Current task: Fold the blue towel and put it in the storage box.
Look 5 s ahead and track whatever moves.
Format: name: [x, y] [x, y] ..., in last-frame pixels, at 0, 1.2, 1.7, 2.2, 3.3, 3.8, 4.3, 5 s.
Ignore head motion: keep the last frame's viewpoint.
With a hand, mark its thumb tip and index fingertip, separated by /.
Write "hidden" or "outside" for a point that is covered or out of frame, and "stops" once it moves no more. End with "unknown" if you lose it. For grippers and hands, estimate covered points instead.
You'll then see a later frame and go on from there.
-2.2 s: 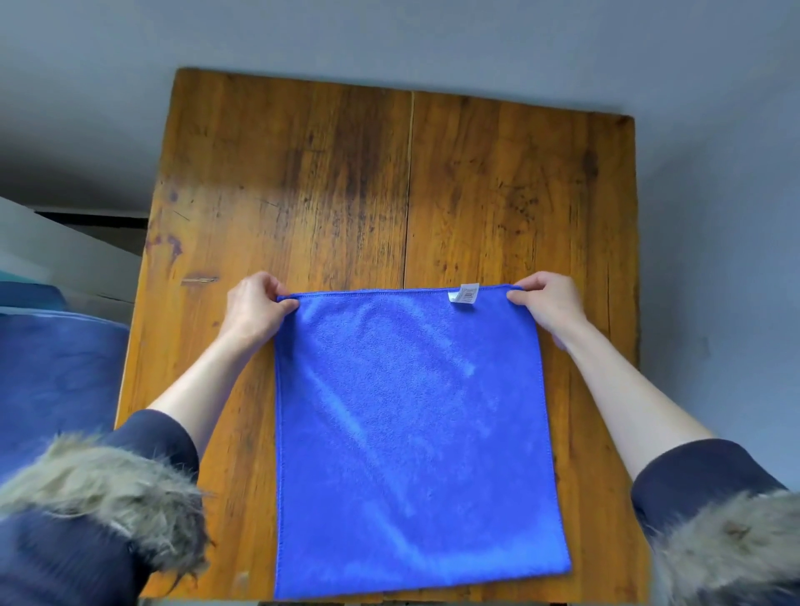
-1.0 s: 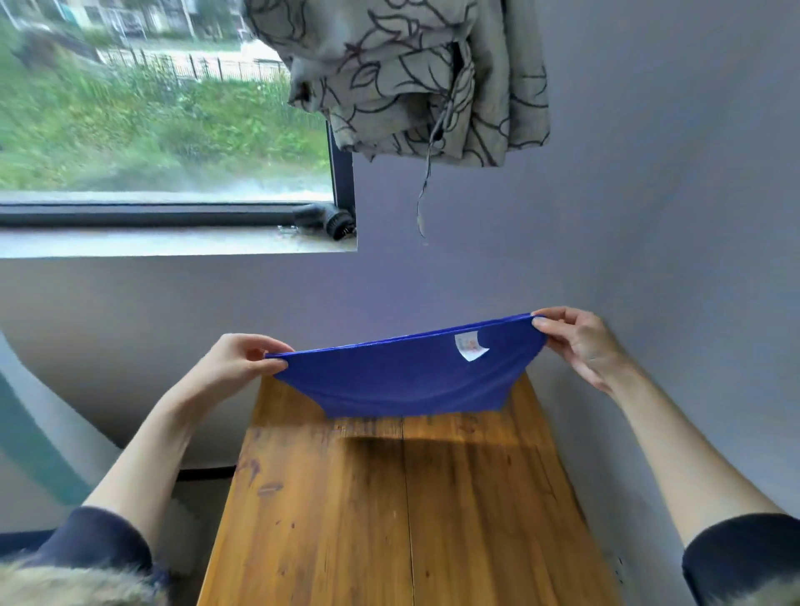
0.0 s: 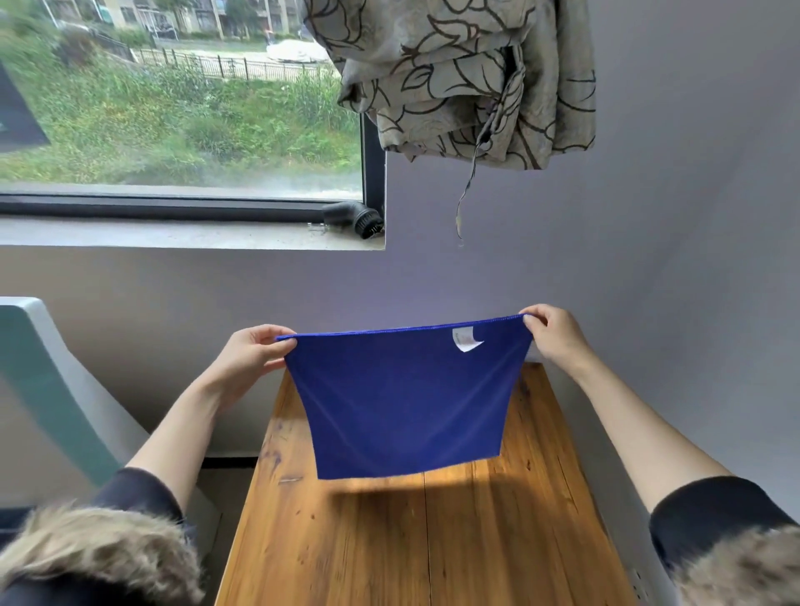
blue towel: [406, 400] [420, 563] [419, 544] [417, 547] [418, 545] [418, 545] [405, 527] [413, 518]
left hand: [295, 345]/[299, 342] [311, 547]/[319, 548] [329, 484]/[333, 484] [329, 481]/[331, 485] [365, 548]/[358, 518] [321, 544]/[308, 543] [317, 512]/[312, 518] [353, 490]/[355, 471]
right hand: [527, 317]/[516, 318] [525, 534]/[519, 529] [508, 486]/[504, 484] [505, 486]/[502, 485] [469, 541]/[474, 516] [431, 569]/[428, 544] [393, 551]/[396, 520] [437, 562]/[441, 535]

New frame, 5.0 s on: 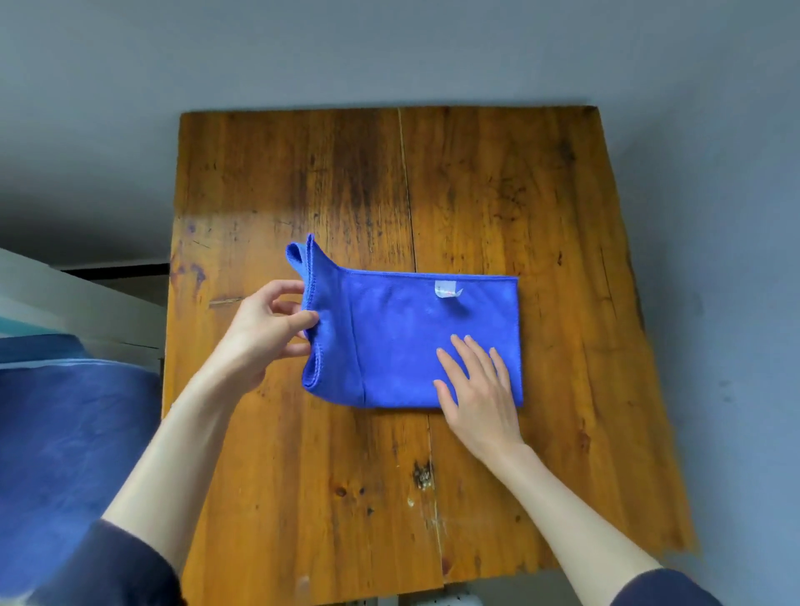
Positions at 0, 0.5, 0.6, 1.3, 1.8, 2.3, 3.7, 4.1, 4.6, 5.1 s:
blue towel: [406, 337] [447, 326] [444, 329] [451, 336] [455, 337] [455, 337] [455, 337] [455, 337] [459, 347] [395, 391]
left hand: [314, 316]/[315, 289] [486, 320]/[483, 293] [488, 323]/[483, 297] [506, 341]/[509, 312] [468, 344]/[463, 307] [465, 331]/[459, 293] [391, 330]/[373, 298] [413, 326]/[400, 314] [416, 343]/[414, 326] [328, 429]/[320, 395]
right hand: [440, 384]/[444, 354] [540, 374]/[526, 366] [540, 377]/[525, 367] [517, 383]/[513, 378] [518, 366]/[520, 373] [486, 326]/[490, 290] [527, 337]/[531, 329] [511, 324]/[517, 344] [508, 338]/[503, 332] [466, 367]/[447, 334]

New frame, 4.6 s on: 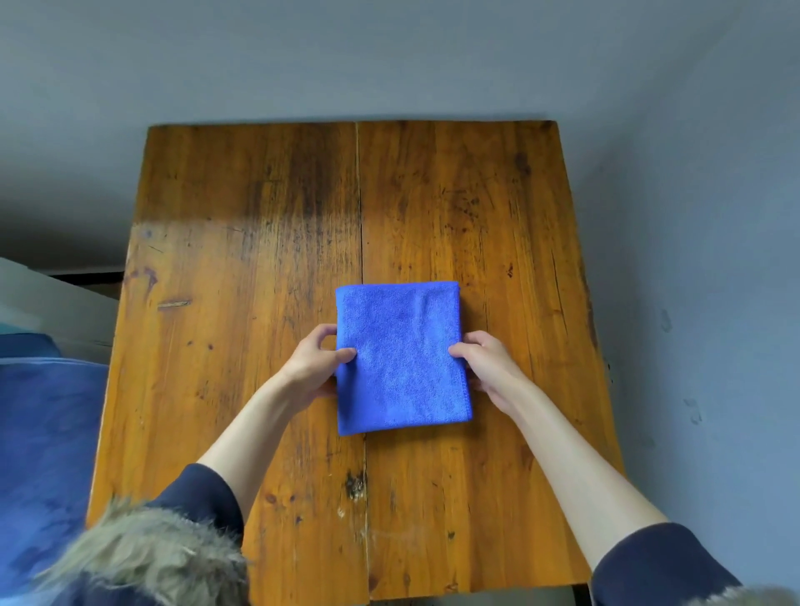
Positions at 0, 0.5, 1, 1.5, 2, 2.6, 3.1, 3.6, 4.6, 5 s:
blue towel: [401, 356] [307, 382] outside outside outside outside outside outside stops
left hand: [352, 350]/[352, 333] [217, 429]/[212, 395] outside unknown
right hand: [448, 348]/[446, 342] [367, 373]/[353, 339] outside outside outside outside outside outside outside outside

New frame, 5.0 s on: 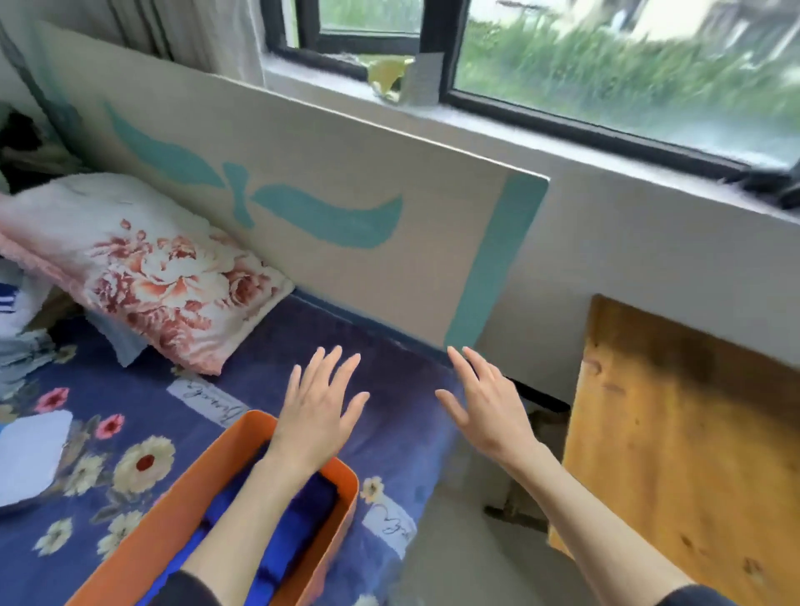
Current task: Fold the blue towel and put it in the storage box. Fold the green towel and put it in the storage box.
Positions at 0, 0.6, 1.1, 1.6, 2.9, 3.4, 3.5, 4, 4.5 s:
left hand: [362, 389]/[353, 346] outside unknown
right hand: [438, 387]/[451, 342] outside unknown

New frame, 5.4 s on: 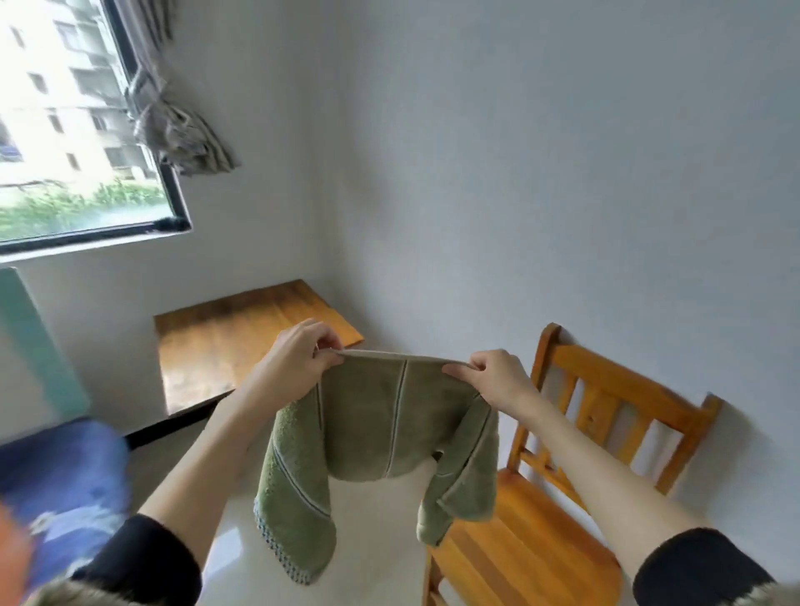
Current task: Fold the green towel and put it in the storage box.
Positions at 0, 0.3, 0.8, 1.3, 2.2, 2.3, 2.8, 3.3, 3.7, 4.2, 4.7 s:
green striped towel: [381, 422] [265, 400] [248, 327] [233, 311] [241, 321] [243, 322] [246, 331] [246, 336] [244, 334] stops
left hand: [339, 356]/[340, 354] [219, 328]/[219, 326] [174, 296]/[174, 293] [159, 301]/[161, 302] [196, 305]/[195, 308] [199, 306]/[198, 309] [184, 334]/[185, 333] [177, 349]/[173, 352] [190, 342]/[189, 346] [190, 335]/[187, 336] [183, 336]/[179, 331]
right hand: [441, 365]/[480, 381] [356, 328]/[355, 340] [315, 284]/[317, 294] [293, 271]/[292, 275] [286, 283]/[288, 284] [285, 283]/[287, 285] [263, 308]/[267, 305] [227, 350]/[233, 335] stops

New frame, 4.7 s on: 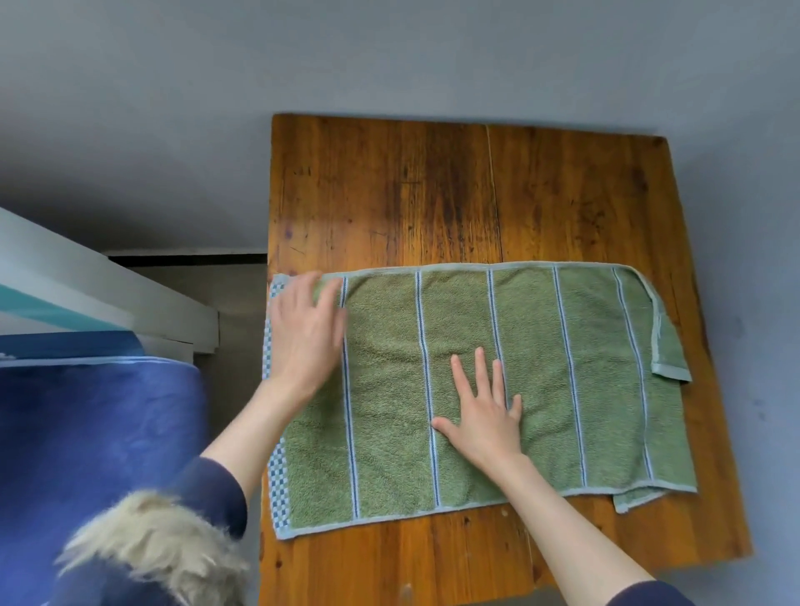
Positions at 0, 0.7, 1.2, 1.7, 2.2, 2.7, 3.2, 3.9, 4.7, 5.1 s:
green striped towel: [475, 390] [475, 390] [498, 384] [525, 385] [531, 379] [566, 383] [569, 388] [504, 382] [476, 428] [414, 411]
left hand: [340, 312]/[333, 278] [498, 393]/[487, 337] [599, 422]/[599, 358] [598, 423]/[597, 356] [600, 423]/[597, 355] [725, 418]/[706, 400] [707, 380]/[705, 388] [644, 432]/[644, 419] [420, 468]/[423, 468] [282, 475]/[289, 457]
right hand: [428, 416]/[456, 351] [590, 375]/[598, 352] [688, 360]/[679, 359] [727, 317]/[711, 324] [742, 363]/[737, 369] [747, 360]/[744, 369] [713, 352]/[701, 365] [684, 292]/[679, 297] [515, 242]/[508, 255] [352, 282]/[354, 286]

